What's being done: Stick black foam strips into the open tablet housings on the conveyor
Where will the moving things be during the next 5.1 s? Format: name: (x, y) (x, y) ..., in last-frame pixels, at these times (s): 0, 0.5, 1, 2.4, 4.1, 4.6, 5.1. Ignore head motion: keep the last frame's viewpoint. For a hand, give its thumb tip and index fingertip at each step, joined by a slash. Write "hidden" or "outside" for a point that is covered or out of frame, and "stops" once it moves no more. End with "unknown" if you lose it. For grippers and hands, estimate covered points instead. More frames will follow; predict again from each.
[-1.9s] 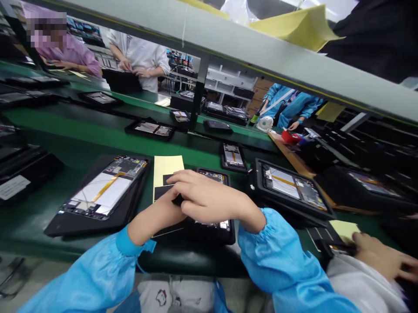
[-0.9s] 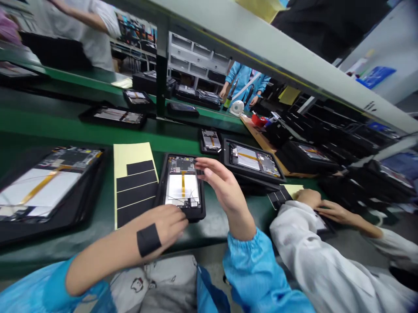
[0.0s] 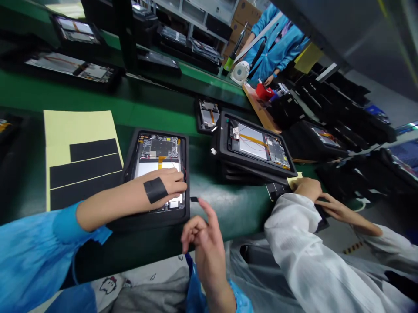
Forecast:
patch of black foam strips: (155, 190) (165, 183) (123, 226) (118, 234) (125, 220) (134, 206) (143, 192)
small black foam strip: (194, 199) (171, 200) hidden (175, 198) (179, 199) stops
left hand: (182, 191)/(178, 198) (187, 180)/(181, 185) (165, 201)/(164, 207) (160, 206)/(170, 207) (168, 202)/(171, 203) unknown
right hand: (201, 227)/(201, 198) (165, 242)/(170, 203) (178, 233)/(185, 201) (191, 214)/(182, 197) (192, 216)/(185, 200) (191, 218)/(184, 199) (189, 224)/(184, 201)

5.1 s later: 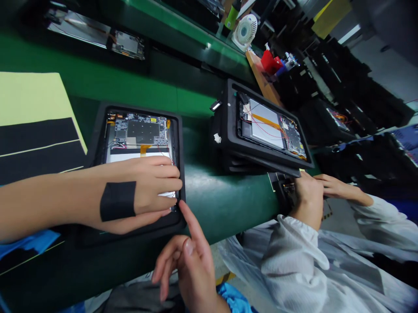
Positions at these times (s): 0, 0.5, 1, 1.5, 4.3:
patch of black foam strips: (118, 200) (142, 166) (128, 163) (136, 159) (138, 161)
left hand: (172, 201)/(165, 207) (174, 163)/(177, 172) (167, 162)/(171, 175) (176, 158)/(170, 164) (172, 159)/(187, 163)
right hand: (187, 238)/(178, 201) (176, 246)/(180, 205) (172, 245)/(179, 207) (171, 241)/(181, 206) (220, 178)/(198, 165)

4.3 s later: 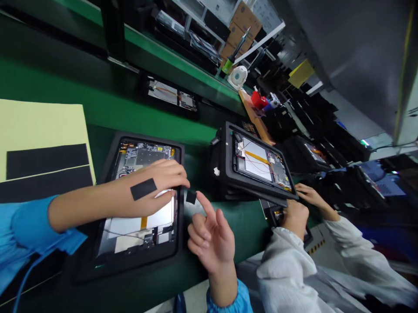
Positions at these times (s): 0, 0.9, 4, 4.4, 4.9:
patch of black foam strips: (143, 189) (93, 209) (137, 197) (155, 180) (157, 173)
small black foam strip: (191, 197) (171, 203) (185, 208) (183, 207) (171, 195)
small black foam strip: hidden hidden (193, 179) (190, 180) (190, 170)
left hand: (173, 188)/(187, 192) (172, 202)/(161, 218) (173, 184)/(190, 181) (177, 181)/(175, 187) (174, 179)/(180, 180)
right hand: (217, 208)/(198, 195) (210, 198)/(206, 194) (171, 247)/(184, 213) (177, 241)/(183, 209) (172, 198)/(175, 195)

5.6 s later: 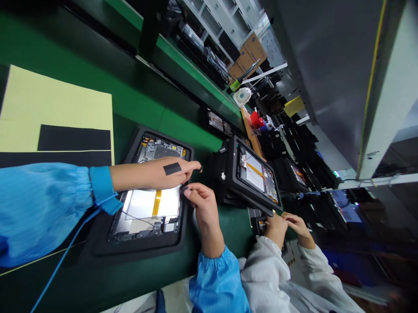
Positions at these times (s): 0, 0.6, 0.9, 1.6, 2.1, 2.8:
left hand: (185, 176)/(191, 179) (185, 176)/(191, 179) (184, 175)/(189, 179) (186, 177)/(186, 177) (184, 177)/(187, 178) (188, 175)/(198, 173)
right hand: (184, 192)/(184, 191) (184, 191)/(184, 191) (183, 191)/(183, 190) (179, 190)/(183, 187) (182, 183)/(192, 182) (182, 216)/(176, 206)

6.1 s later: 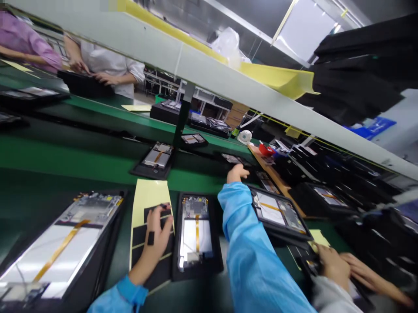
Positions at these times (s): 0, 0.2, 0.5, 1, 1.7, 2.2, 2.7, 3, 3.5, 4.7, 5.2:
open tablet in black tray: hidden (217, 168) (197, 234) (207, 258) (199, 241) (209, 242) (199, 236) (192, 231) stops
patch of black foam strips: (151, 238) (142, 233) (144, 260) outside outside (185, 304) (190, 288) (168, 283) (167, 288) (197, 291) (195, 304)
small black foam strip: (165, 207) (152, 201) (158, 219) (198, 235) (251, 257) hidden hidden hidden hidden (220, 241) (220, 241)
left hand: (169, 215)/(168, 209) (162, 210)/(157, 201) (155, 229)/(159, 219) outside (187, 281)/(182, 267) (215, 281)/(215, 266) (214, 273)/(216, 269) (195, 270)/(199, 263) (192, 268)/(198, 260) (210, 260)/(212, 259) (209, 267)/(210, 260)

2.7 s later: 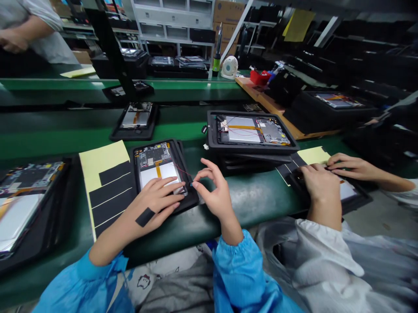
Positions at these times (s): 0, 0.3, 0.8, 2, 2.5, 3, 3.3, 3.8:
patch of black foam strips: (145, 217) (123, 217) (124, 221) (153, 217) (151, 227) (144, 222) (140, 230) hidden
small black foam strip: hidden hidden hidden (173, 170) (173, 170) (177, 177) (166, 182) (163, 182)
left hand: (176, 201)/(183, 198) (158, 203)/(167, 197) (156, 202)/(166, 195) (172, 191)/(177, 191) (172, 198)/(176, 192) (168, 193)/(176, 192) (166, 198)/(175, 194) unknown
right hand: (195, 182)/(199, 160) (180, 191)/(174, 169) (177, 193)/(166, 169) (186, 189)/(172, 176) (183, 189)/(174, 179) (186, 185)/(187, 186) (181, 194)/(173, 182) (180, 193)/(170, 179)

